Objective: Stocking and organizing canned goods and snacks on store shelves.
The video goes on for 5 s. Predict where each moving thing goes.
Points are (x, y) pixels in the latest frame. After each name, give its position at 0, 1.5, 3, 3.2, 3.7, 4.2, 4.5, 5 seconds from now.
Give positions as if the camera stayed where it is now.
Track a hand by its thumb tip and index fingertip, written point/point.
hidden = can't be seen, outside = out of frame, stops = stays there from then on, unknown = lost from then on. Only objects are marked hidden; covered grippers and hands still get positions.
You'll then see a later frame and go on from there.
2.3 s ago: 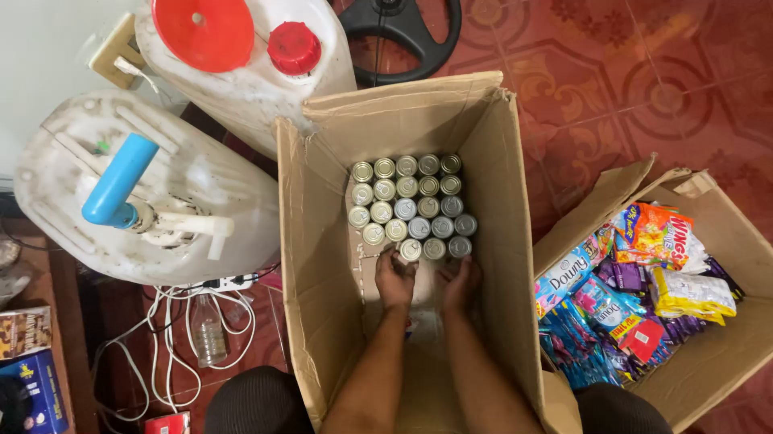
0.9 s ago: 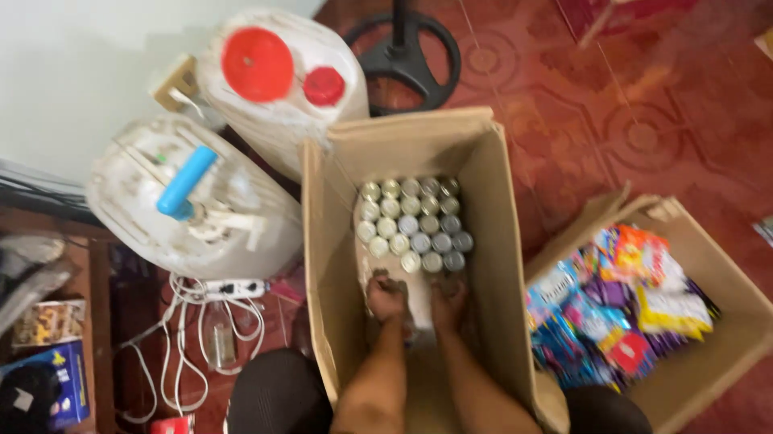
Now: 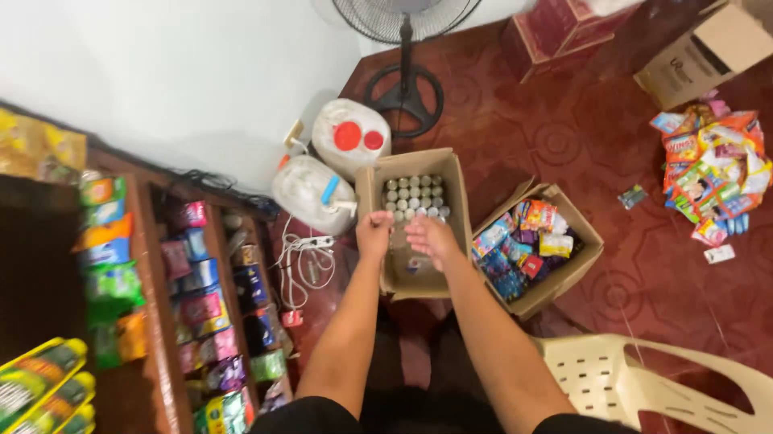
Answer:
green 555 sardines can: hidden outside outside outside outside outside (65, 422) (197, 406)
left hand: (391, 218)/(387, 219) (72, 383)/(47, 374) outside outside outside outside outside outside/(46, 346)
right hand: (419, 218)/(411, 220) (63, 369)/(41, 376) outside outside outside outside/(13, 426) (71, 400)/(64, 372) (188, 373)/(179, 343)

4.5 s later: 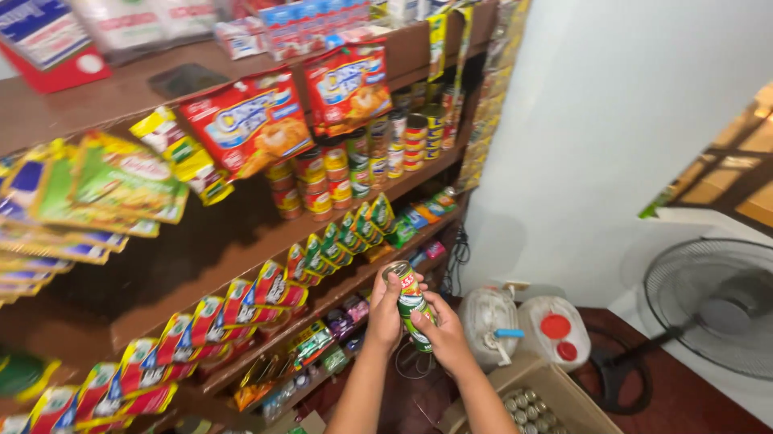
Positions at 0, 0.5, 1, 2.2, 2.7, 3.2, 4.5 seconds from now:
green 555 sardines can: (405, 285) (436, 328) (537, 424) outside outside outside outside
green 555 sardines can: (420, 323) (456, 395) outside outside outside outside outside
left hand: (390, 274)/(406, 267) (418, 292)/(443, 291) (502, 358)/(524, 365) outside outside outside outside
right hand: (414, 313)/(412, 297) (456, 367)/(452, 346) (594, 421)/(589, 383) outside outside outside outside

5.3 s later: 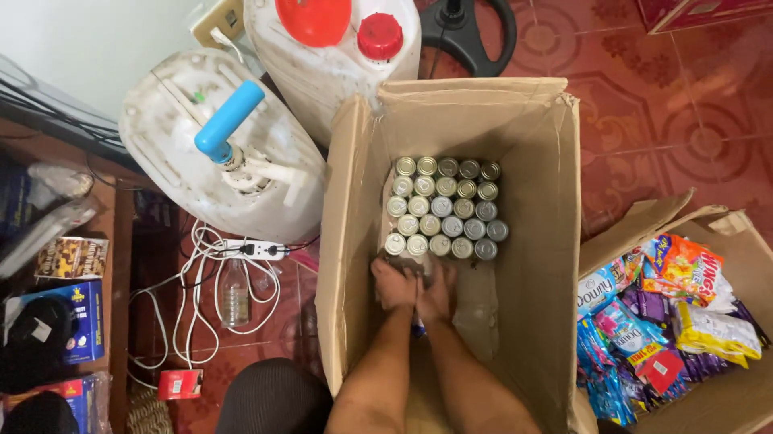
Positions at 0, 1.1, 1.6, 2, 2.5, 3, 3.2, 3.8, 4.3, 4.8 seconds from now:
left hand: (408, 269)/(384, 255) (458, 257)/(456, 257) (468, 265)/(485, 258) (456, 314)/(492, 307) unknown
right hand: (417, 274)/(433, 254) (467, 267)/(459, 264) (504, 316)/(471, 288) outside/(468, 344) unknown

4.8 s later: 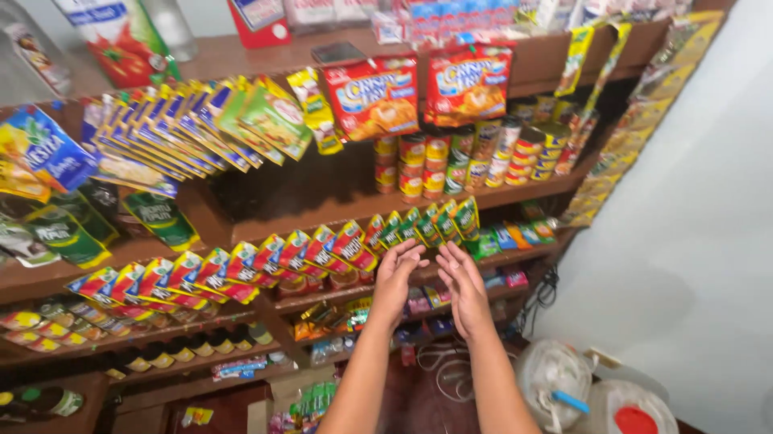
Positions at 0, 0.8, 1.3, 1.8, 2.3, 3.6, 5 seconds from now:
red and yellow CDO Karne Norte can: (385, 151) (385, 151) (349, 143) (417, 211) (468, 280) outside outside
red and yellow CDO Karne Norte can: (385, 178) (343, 157) (322, 146) (395, 234) (488, 331) outside outside
left hand: (413, 256)/(415, 242) (390, 166)/(368, 147) (376, 174)/(369, 165) (428, 248)/(417, 221) (446, 272)/(470, 268) (614, 415)/(652, 424) outside
right hand: (456, 262)/(449, 244) (373, 195)/(376, 180) (382, 204)/(387, 192) (442, 242)/(428, 234) (491, 303)/(471, 298) outside outside

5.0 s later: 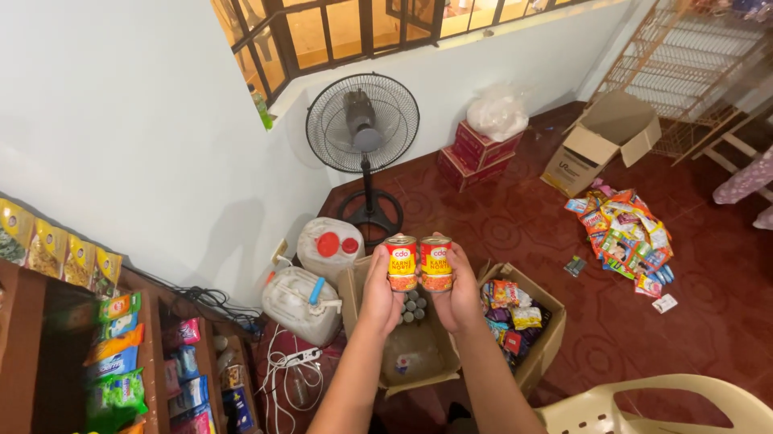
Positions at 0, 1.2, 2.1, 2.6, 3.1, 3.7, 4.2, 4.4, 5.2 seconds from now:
red and yellow CDO Karne Norte can: (401, 263) (446, 245) (414, 293) (405, 334) (409, 330) stops
red and yellow CDO Karne Norte can: (436, 263) (476, 234) (432, 286) (425, 328) stops
left hand: (380, 246)/(401, 240) (443, 233)/(453, 221) (406, 275)/(409, 271) (413, 328)/(401, 323) (412, 327)/(403, 318) (411, 325)/(405, 322) (407, 330)/(406, 325) (409, 332)/(406, 326) (411, 324)/(401, 321)
right hand: (452, 252)/(436, 234) (501, 217)/(485, 210) (434, 269)/(428, 263) (418, 325)/(431, 318) (417, 327)/(428, 320) (418, 329)/(426, 322) (417, 331)/(428, 323) (417, 332)/(427, 327) (426, 327)/(423, 326)

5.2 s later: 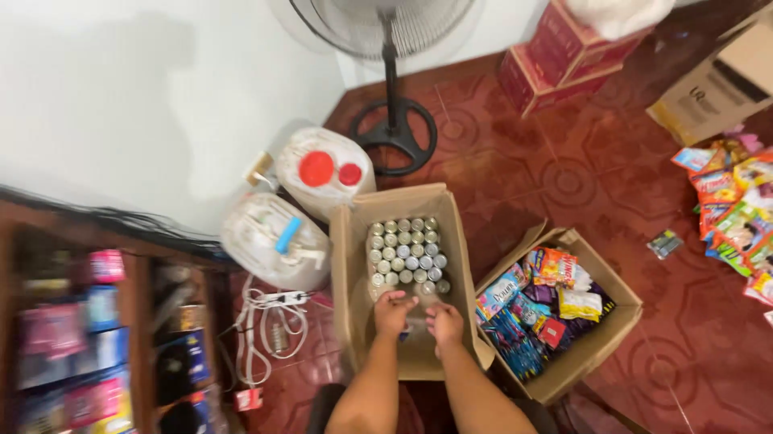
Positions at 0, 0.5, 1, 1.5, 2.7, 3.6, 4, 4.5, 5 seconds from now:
left hand: (417, 300)/(406, 293) (385, 283)/(380, 283) (207, 277)/(228, 262) outside unknown
right hand: (436, 307)/(433, 304) (439, 270)/(435, 265) (201, 274)/(187, 277) outside unknown

